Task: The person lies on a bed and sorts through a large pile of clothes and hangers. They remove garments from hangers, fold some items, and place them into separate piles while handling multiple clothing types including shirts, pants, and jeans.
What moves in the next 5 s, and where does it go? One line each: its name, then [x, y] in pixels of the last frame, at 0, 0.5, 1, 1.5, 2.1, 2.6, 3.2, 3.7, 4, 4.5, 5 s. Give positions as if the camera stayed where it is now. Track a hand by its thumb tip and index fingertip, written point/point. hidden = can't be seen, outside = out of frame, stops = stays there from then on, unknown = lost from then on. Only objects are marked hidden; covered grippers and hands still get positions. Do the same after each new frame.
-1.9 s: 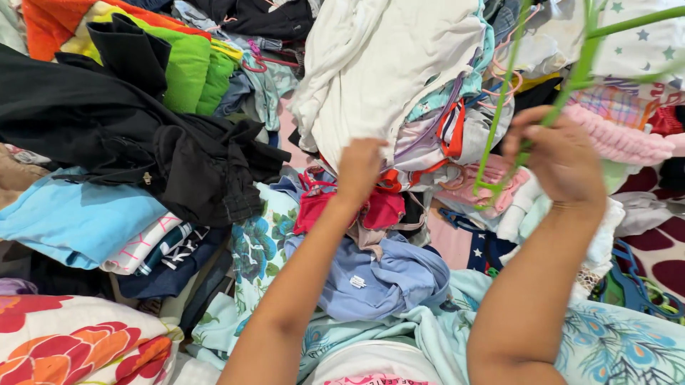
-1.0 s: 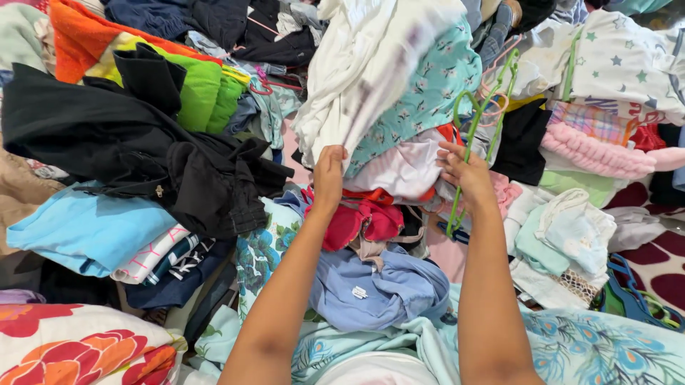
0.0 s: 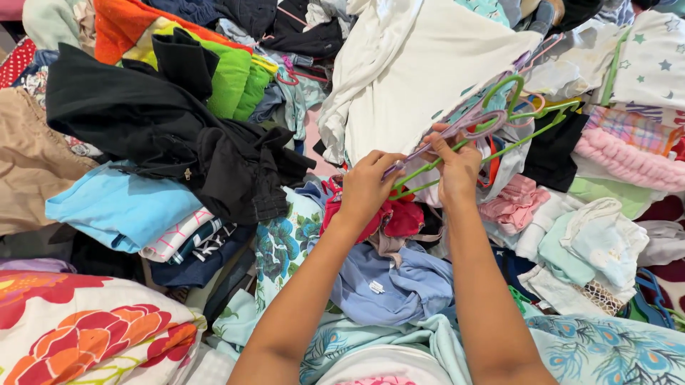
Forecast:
green plastic hanger: [487, 134] [485, 110] [477, 111] [492, 105] [502, 114] [495, 120] [526, 113] [469, 136] [477, 137] [542, 143] [496, 76]
purple plastic hanger: [460, 118] [469, 97] [470, 95] [487, 92] [486, 109] [484, 106] [503, 124] [426, 159] [415, 160] [434, 129] [405, 151]
white shirt: [417, 75] [416, 69] [420, 66] [422, 68] [418, 84] [424, 80] [405, 75] [384, 98] stops
left hand: [401, 172]/[401, 160] [395, 144]/[386, 145] [397, 123]/[393, 124] [382, 160]/[384, 146] [383, 173]/[385, 162] [421, 163]/[413, 161] [383, 167]/[375, 169] [416, 219]/[416, 193] [415, 205]/[423, 204] [421, 176]/[415, 180] [392, 200]/[389, 205]
right hand: [435, 135]/[436, 128] [446, 97]/[446, 98] [429, 106]/[432, 102] [472, 87]/[467, 85] [468, 114]/[469, 108] [448, 125]/[452, 120] [512, 109]/[509, 102] [409, 166]/[422, 152] [448, 155]/[456, 136] [519, 163]/[525, 152] [451, 136]/[454, 128]

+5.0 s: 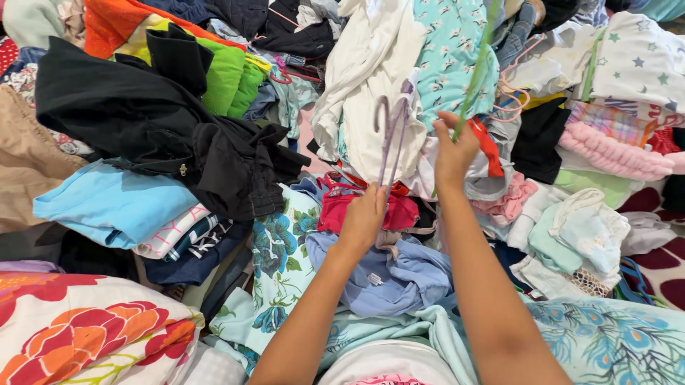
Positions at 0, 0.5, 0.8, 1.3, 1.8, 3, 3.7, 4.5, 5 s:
green plastic hanger: [479, 64] [423, 27] [434, 19] [413, 93] [431, 86] [482, 97] [511, 101] outside [645, 384]
purple plastic hanger: [395, 139] [394, 132] [392, 125] [372, 118] [379, 98] [373, 85] [488, 88] outside [632, 353]
white shirt: [372, 86] [365, 79] [372, 76] [359, 70] stops
left hand: [384, 188]/[381, 194] [389, 193]/[380, 197] [370, 193]/[363, 192] [358, 183]/[360, 181] [369, 162]/[380, 181] [373, 154]/[379, 169] [447, 175]/[448, 183] [604, 316]/[628, 293] [568, 337]/[605, 325]
right hand: [439, 125]/[441, 116] [418, 96]/[423, 98] [431, 74]/[434, 82] [403, 121]/[401, 127] [432, 122]/[433, 123] [477, 115]/[469, 119] [459, 149]/[459, 144] outside [637, 377]/outside

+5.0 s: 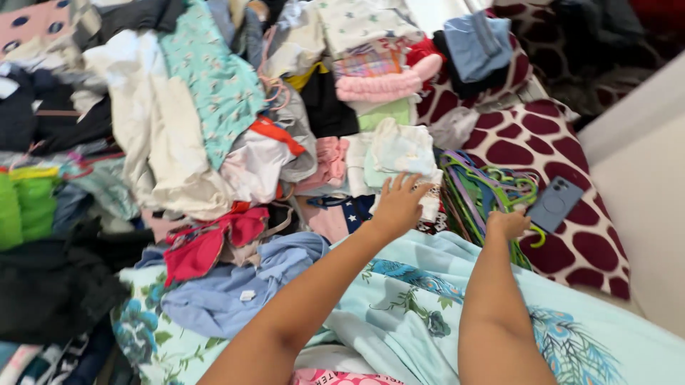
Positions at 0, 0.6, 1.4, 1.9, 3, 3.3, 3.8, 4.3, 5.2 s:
green plastic hanger: [490, 209] [484, 195] [484, 195] [484, 195] [484, 195] hidden hidden hidden hidden
white shirt: [155, 128] [155, 128] [86, 64] [9, 122] stops
mint floral garment: [214, 80] [214, 80] [124, 112] outside outside [77, 140] [95, 140] [117, 134] [54, 205]
lime green plastic hanger: hidden hidden [165, 93] [165, 93] [165, 93] [197, 150] [200, 142] [54, 263] [361, 137]
blue denim shorts: hidden [186, 77] [186, 77] [186, 77] [186, 77] [186, 77] [186, 77] [186, 77] [122, 103]
pink wire hangers: [273, 86] [273, 86] [238, 66] [283, 113] [252, 156] stops
left hand: [418, 208]/[431, 183] [255, 141]/[256, 125] [81, 188]/[64, 189] [235, 172]/[214, 148] [226, 177]/[227, 158] [201, 187]/[160, 161] [175, 194]/[159, 183] [160, 197]/[151, 189] [135, 145]/[130, 139]
right hand: [497, 207]/[522, 204] [301, 101]/[310, 85] [260, 91]/[257, 84] [305, 144]/[305, 131] [269, 149]/[267, 126] [232, 154]/[212, 147] [222, 138]/[210, 134] [138, 220]/[115, 213] [381, 140]/[378, 137]

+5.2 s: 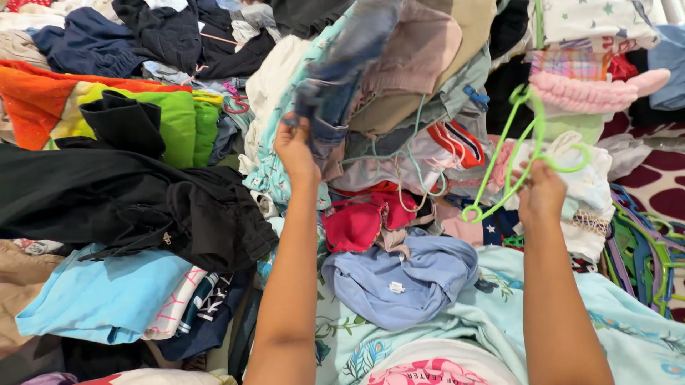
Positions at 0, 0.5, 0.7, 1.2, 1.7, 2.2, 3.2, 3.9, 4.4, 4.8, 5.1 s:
blue denim shorts: [342, 80] [284, 62] [277, 40] [278, 42] [310, 13] outside [426, 48] [469, 47] [458, 69] [449, 70] [433, 110]
dark blue plastic hanger: hidden [245, 84] [241, 76] [265, 68] [335, 36] outside [393, 170] [376, 182] [382, 193] [394, 191] [459, 58]
left hand: [305, 116]/[302, 110] [274, 117]/[248, 125] [308, 123]/[262, 137] [308, 136]/[278, 108] [305, 148]/[284, 96] [272, 82]/[261, 34] [394, 84]/[379, 59] [395, 154]/[398, 141] [352, 146]/[366, 141] [345, 156]/[352, 157] [371, 187]/[377, 187]
right hand: [537, 163]/[531, 158] [402, 146]/[391, 135] [315, 130]/[305, 99] [316, 160]/[311, 151] [308, 123]/[306, 109] [394, 42]/[397, 15] [502, 254]/[461, 227] [400, 170]/[399, 159] [397, 179]/[398, 171] [402, 163]/[400, 158] [508, 76]/[502, 81]

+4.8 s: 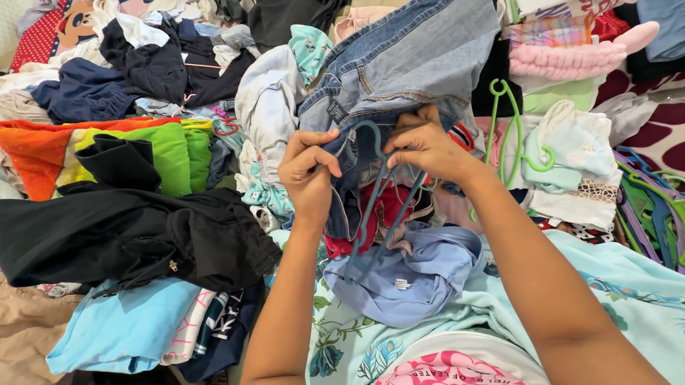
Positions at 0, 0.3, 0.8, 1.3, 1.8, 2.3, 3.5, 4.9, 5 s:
blue denim shorts: [401, 80] [396, 118] [406, 99] [212, 113] [204, 179] stops
dark blue plastic hanger: [383, 198] [421, 61] [377, 234] [521, 146] [499, 151] stops
pale pink shorts: [364, 19] [364, 19] [364, 19] [364, 19] [364, 19] [364, 19] [397, 85] [230, 108] [230, 108]
teal wire hanger: [392, 129] [392, 129] [392, 129] [392, 129] [392, 129] [383, 126] [534, 139] [466, 154] [482, 157]
left hand: [332, 169]/[338, 169] [365, 194]/[370, 193] [355, 139]/[358, 142] [105, 183]/[62, 180] [351, 138]/[356, 132] [305, 150]/[287, 129] [382, 132]/[384, 112] [370, 144]/[343, 123] [383, 130]/[368, 104]
right hand: [392, 165]/[389, 159] [478, 63]/[475, 69] [350, 207]/[352, 180] [534, 153]/[530, 153] [406, 166]/[409, 145] [401, 162]/[402, 143] [622, 169]/[619, 155] [554, 38]/[504, 36] [540, 37]/[510, 24]

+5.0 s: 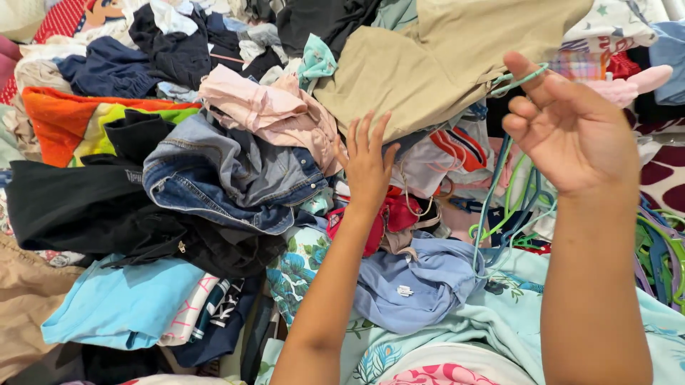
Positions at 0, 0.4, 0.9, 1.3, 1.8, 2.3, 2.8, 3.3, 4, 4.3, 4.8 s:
teal wire hanger: [505, 182] [523, 198] stops
khaki shorts: [439, 64] [421, 66] [431, 84] [429, 79] [432, 89] [435, 92] [435, 103] [406, 139] [381, 143] [363, 147] [362, 140]
teal wire hanger: hidden [412, 58] [440, 108] [438, 100] [434, 103] [469, 110] [470, 167] [525, 207] [558, 132] [539, 119] [536, 127]
left hand: [395, 147]/[383, 121] [370, 129]/[374, 142] [377, 165]/[366, 152] [415, 187]/[357, 164] [401, 178]/[364, 145] [399, 187]/[412, 162] [337, 164]/[337, 130] [456, 86]/[441, 46] [312, 114]/[307, 119] [295, 148]/[292, 153] [439, 128]/[447, 116]
right hand: [557, 76]/[529, 61] [494, 108]/[481, 97] [415, 174]/[420, 155] [406, 170]/[414, 152] [409, 154]/[417, 147] [446, 150]/[450, 137] [506, 170]/[510, 158] [552, 201]/[544, 181] [643, 170]/[651, 156] [600, 154]/[606, 139] [600, 169]/[605, 160]

